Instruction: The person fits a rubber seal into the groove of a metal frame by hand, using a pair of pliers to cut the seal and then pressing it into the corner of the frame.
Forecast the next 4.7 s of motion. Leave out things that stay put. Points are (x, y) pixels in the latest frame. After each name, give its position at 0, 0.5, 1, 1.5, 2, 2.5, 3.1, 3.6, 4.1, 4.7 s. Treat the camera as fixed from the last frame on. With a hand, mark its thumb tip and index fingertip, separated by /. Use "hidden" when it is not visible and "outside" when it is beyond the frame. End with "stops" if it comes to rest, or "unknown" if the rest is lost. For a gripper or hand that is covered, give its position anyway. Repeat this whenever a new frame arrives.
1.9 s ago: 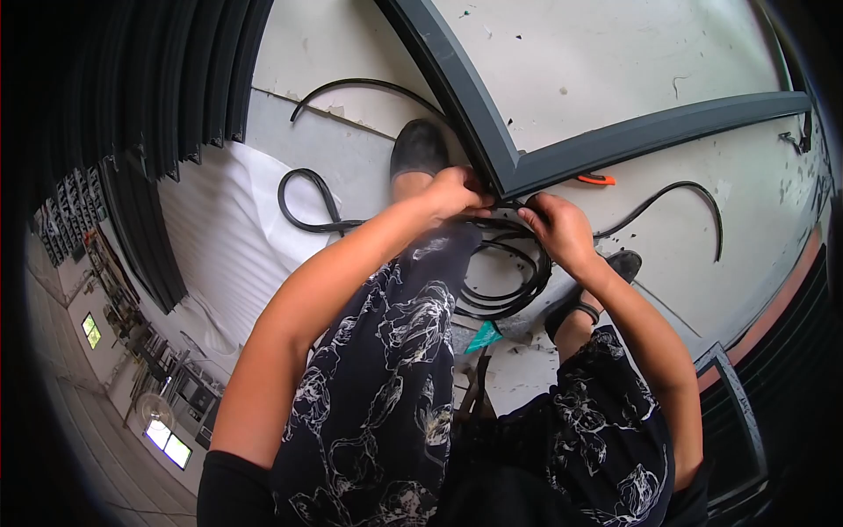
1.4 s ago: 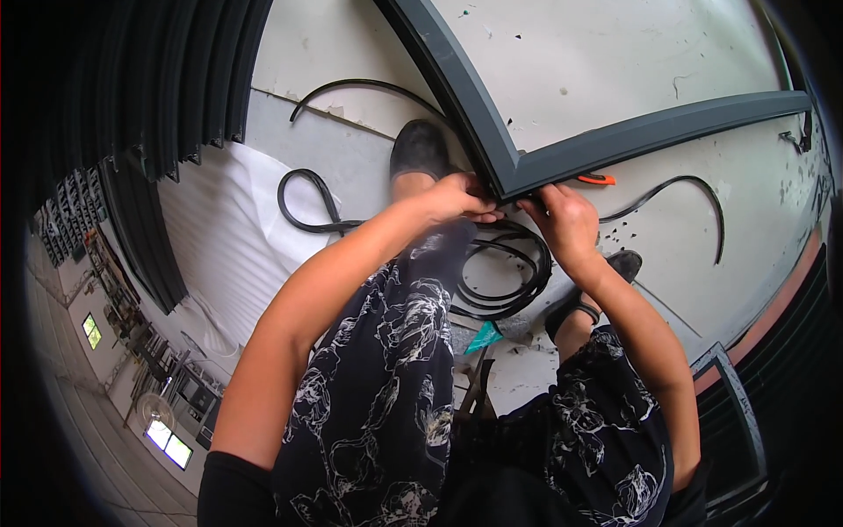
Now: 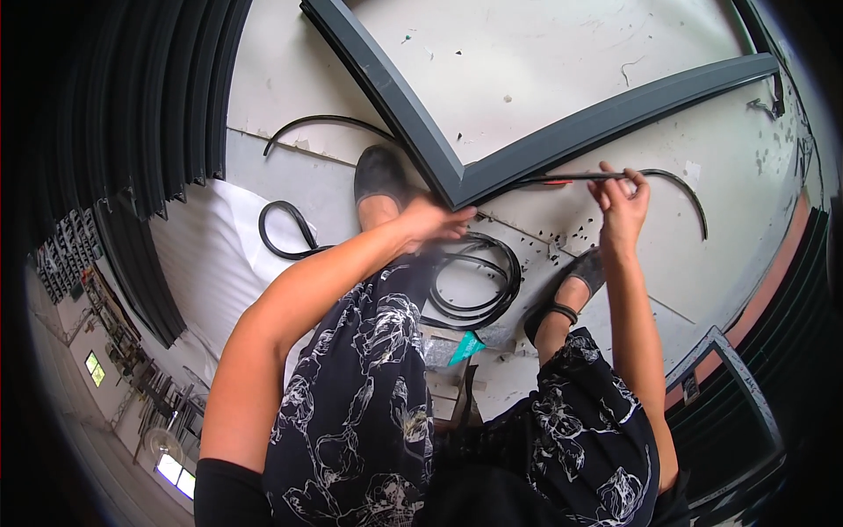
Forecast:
black rubber seal strip: (580, 177) (582, 182) (583, 176) (584, 173) (573, 176) (602, 159) (613, 168) (625, 136) (647, 131) (651, 122)
left hand: (474, 213)/(465, 217) (476, 213)/(466, 219) (476, 213)/(466, 219) (473, 211)/(466, 218) (466, 213)/(462, 219) (459, 215)/(457, 221) stops
right hand: (610, 177)/(626, 171) (501, 216)/(498, 211) (490, 197)/(490, 199) (481, 203)/(488, 203) (539, 181)/(549, 185) (649, 148)/(646, 132) (647, 149)/(656, 157) (653, 133)/(649, 141) (636, 130)/(638, 135) (632, 124)/(638, 136)

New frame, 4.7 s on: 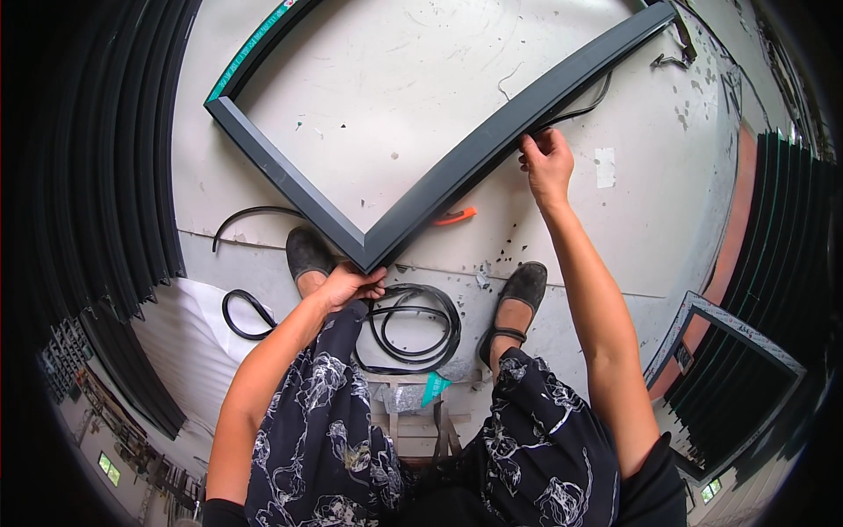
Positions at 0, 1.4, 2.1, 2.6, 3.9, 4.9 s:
black rubber seal strip: (541, 126) (517, 158) (511, 166) (509, 172) (506, 173) (498, 177)
right hand: (524, 135)/(533, 145) (469, 188)/(471, 184) (453, 200)/(450, 197) (450, 205)/(451, 206) (435, 224)/(438, 219) (406, 243)/(410, 233)

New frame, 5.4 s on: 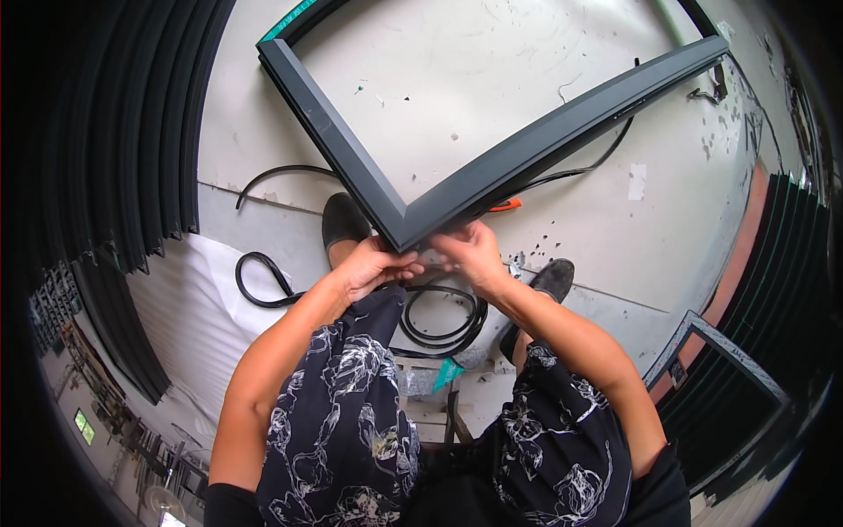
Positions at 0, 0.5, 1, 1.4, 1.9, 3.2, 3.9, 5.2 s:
dark grey rectangular metal frame: (561, 128) (559, 127) (556, 121) (557, 124) (554, 120) (426, 204) (429, 194) (435, 199)
black rubber seal strip: (551, 177) (548, 175) (547, 169) (546, 174) (545, 165) (485, 257) (474, 241) (467, 260)
left hand: (413, 255)/(418, 249) (410, 254)/(413, 252) (407, 251)/(410, 246) (406, 252)/(410, 249) (389, 247)/(394, 243) (269, 149)/(276, 142) (335, 168)/(339, 157) (338, 174)/(342, 161)
right hand: (435, 239)/(438, 231) (473, 209)/(477, 205) (472, 208)/(473, 201) (460, 212)/(463, 209) (579, 158)/(574, 155) (510, 242)/(522, 250) (534, 225)/(555, 201) (503, 284)/(503, 302)

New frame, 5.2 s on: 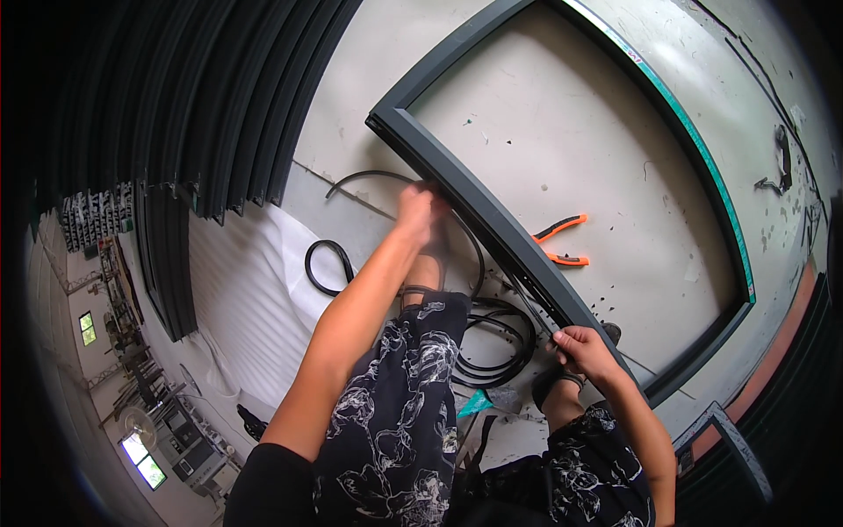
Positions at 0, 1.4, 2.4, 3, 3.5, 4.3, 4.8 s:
black rubber seal strip: (531, 303) (537, 294) (542, 300) (541, 312) (546, 307) (547, 311) (546, 303)
left hand: (433, 194)/(439, 183) (442, 209)/(452, 196) (464, 225)/(472, 211) (478, 239)/(482, 225) (490, 250)/(492, 241) (426, 184)/(434, 179) (437, 189)/(444, 182)
right hand: (556, 333)/(552, 350) (561, 340)/(564, 328) (578, 352)/(575, 336) (575, 365)/(571, 348) (578, 369)/(577, 351) stops

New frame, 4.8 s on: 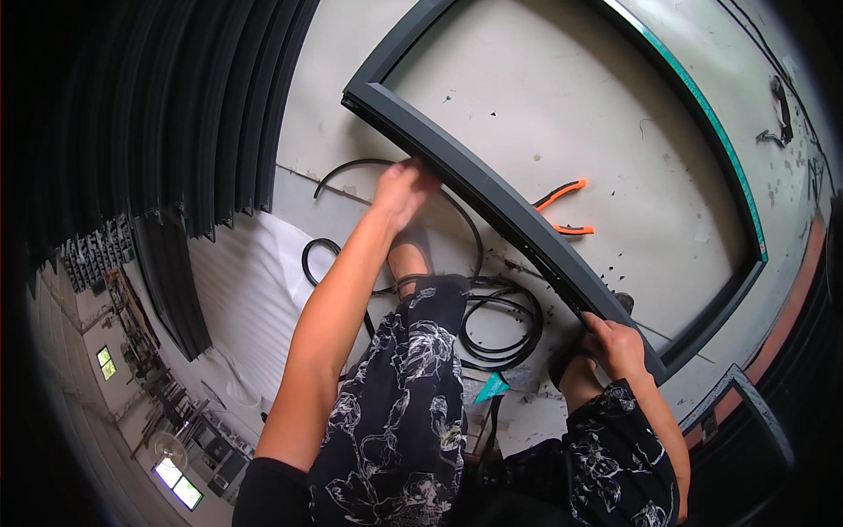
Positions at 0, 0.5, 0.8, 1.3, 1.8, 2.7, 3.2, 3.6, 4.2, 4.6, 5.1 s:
dark grey rectangular metal frame: (506, 206) (507, 211) (507, 214) (509, 217) (529, 241) (537, 263) (539, 264) (542, 262) (542, 267) stops
black rubber seal strip: (551, 278) (538, 290) (550, 288) (553, 289) (569, 299) (577, 320) (576, 314) (579, 314) (579, 315) (582, 320) (582, 324)
left hand: (422, 171)/(429, 164) (488, 226)/(491, 216) (497, 235)/(498, 226) (486, 238)/(479, 243) (509, 262)/(513, 258) (517, 283)/(518, 268) (515, 266)/(516, 256) (502, 253)/(504, 244) (522, 275)/(525, 262) (527, 280)/(530, 267) (535, 291)/(540, 276)
right hand: (593, 340)/(590, 318) (584, 354)/(577, 337) (593, 345)/(589, 330) (591, 345)/(588, 329) (607, 343)/(607, 332) (621, 362)/(622, 357) (626, 356)/(626, 351) (625, 357)/(626, 350) (619, 360)/(622, 347) (618, 358)/(621, 347) (595, 364)/(594, 359)

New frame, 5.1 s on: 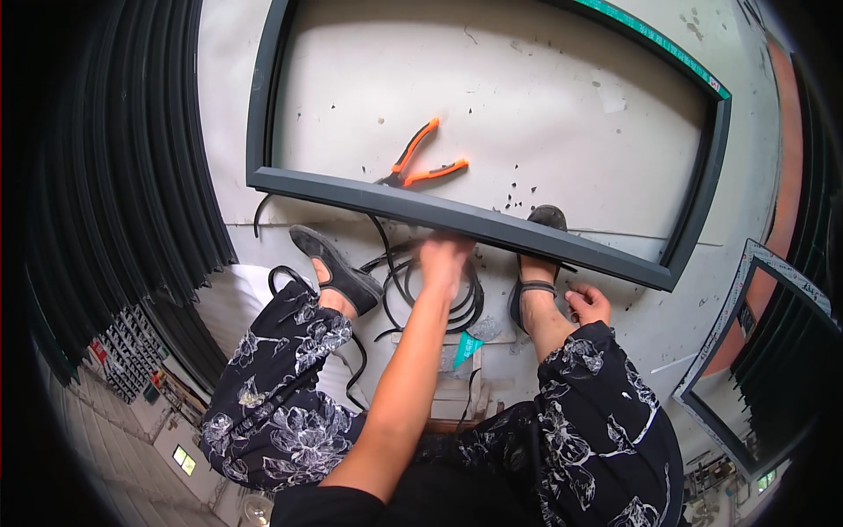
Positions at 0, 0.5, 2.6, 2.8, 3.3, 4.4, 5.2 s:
dark grey rectangular metal frame: (456, 217) (462, 216) (463, 218) (467, 217) (466, 219) (472, 218) (440, 178)
black rubber seal strip: (527, 254) (535, 253) (546, 255) (551, 255) (550, 257) (559, 259) (519, 229)
left hand: (458, 239)/(459, 223) (476, 241)/(475, 225) (530, 252)/(517, 236) (531, 251)/(517, 235) (529, 249)/(516, 233) (529, 249)/(520, 233) (471, 216)/(477, 208)
right hand: (569, 293)/(570, 287) (573, 274)/(575, 263) (565, 264)/(570, 256) (567, 264)/(571, 255) (575, 268)/(581, 256) (579, 277)/(575, 279) (562, 237)/(598, 231)

